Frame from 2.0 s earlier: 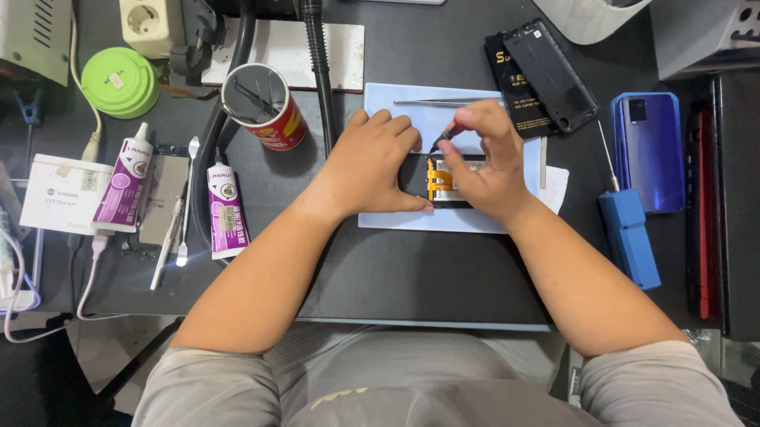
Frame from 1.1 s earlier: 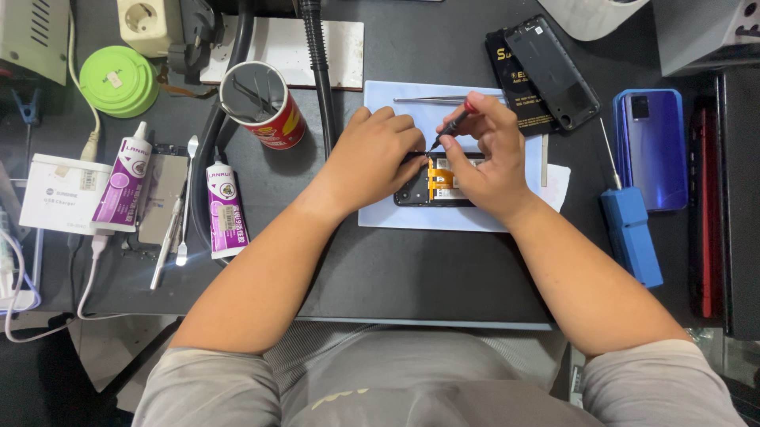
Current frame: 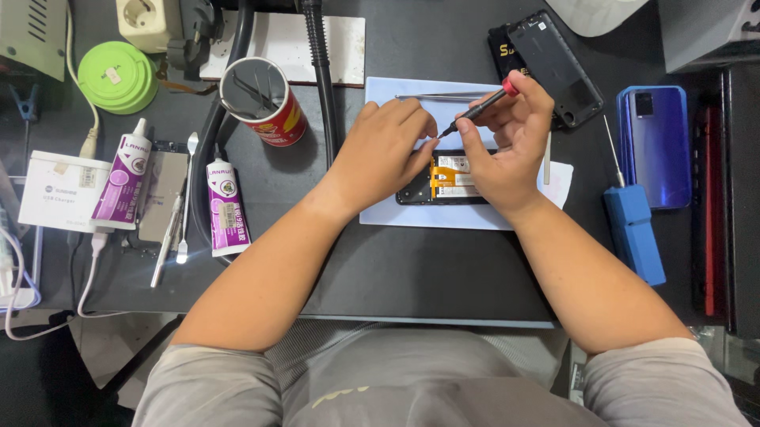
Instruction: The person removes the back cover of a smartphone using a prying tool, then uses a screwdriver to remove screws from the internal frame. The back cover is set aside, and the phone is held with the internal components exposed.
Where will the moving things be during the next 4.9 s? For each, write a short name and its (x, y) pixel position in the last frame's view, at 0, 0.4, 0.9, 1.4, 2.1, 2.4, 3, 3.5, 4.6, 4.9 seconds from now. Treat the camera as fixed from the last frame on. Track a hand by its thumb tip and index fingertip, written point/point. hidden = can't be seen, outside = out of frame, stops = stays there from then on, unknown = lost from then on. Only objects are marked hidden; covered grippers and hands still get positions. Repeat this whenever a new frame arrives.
black precision screwdriver with red cap: (477, 109) (463, 133) (456, 139) (447, 162) (446, 150) (446, 149) (450, 146) (445, 143) stops
left hand: (432, 145)/(429, 135) (421, 210)/(423, 147) (420, 207)/(419, 149) (422, 207)/(419, 151) (420, 207)/(418, 149) (416, 209)/(416, 150) (409, 215)/(420, 148) (416, 215)/(420, 148) (423, 204)/(421, 146) (421, 205)/(421, 147)
right hand: (460, 124)/(508, 85) (443, 146)/(478, 104) (437, 150)/(468, 113) (425, 169)/(453, 148) (438, 172)/(457, 136) (444, 165)/(456, 134) (442, 164)/(462, 129) (446, 152)/(457, 110) (438, 166)/(451, 122) (443, 157)/(454, 111)

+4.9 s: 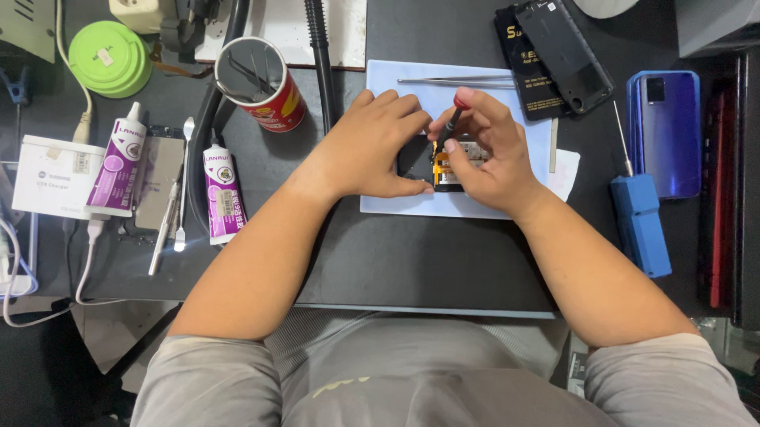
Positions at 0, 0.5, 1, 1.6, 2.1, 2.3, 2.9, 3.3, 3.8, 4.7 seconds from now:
black precision screwdriver with red cap: (449, 126) (458, 117) (489, 104) (495, 104) (495, 104) (493, 107) (482, 123) (500, 121) (484, 99) (434, 107)
left hand: (423, 193)/(423, 133) (421, 190)/(426, 139) (426, 169)/(422, 163) (426, 161)/(422, 151) (440, 140)/(435, 130) (437, 137)/(432, 127) (432, 174)/(424, 115) (422, 192)/(424, 127) (428, 182)/(414, 98) (415, 154)/(389, 86)
right hand: (446, 144)/(458, 96) (446, 144)/(476, 87) (462, 125)/(517, 76) (466, 120)/(530, 71) (462, 117)/(531, 80) (457, 120)/(525, 87) (455, 122)/(510, 105) (466, 110)/(521, 98) (470, 98)/(496, 104) (422, 110)/(426, 97)

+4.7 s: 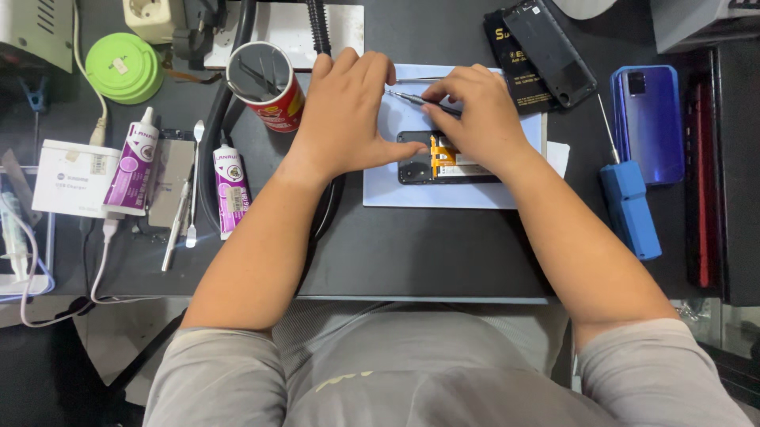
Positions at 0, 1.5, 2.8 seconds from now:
black precision screwdriver with red cap: (430, 104) (470, 162) (446, 136)
left hand: (413, 149)/(388, 85) (409, 185)/(418, 131) (409, 177)/(410, 123)
right hand: (419, 107)/(423, 96) (448, 170)/(471, 159) (428, 153)/(458, 112)

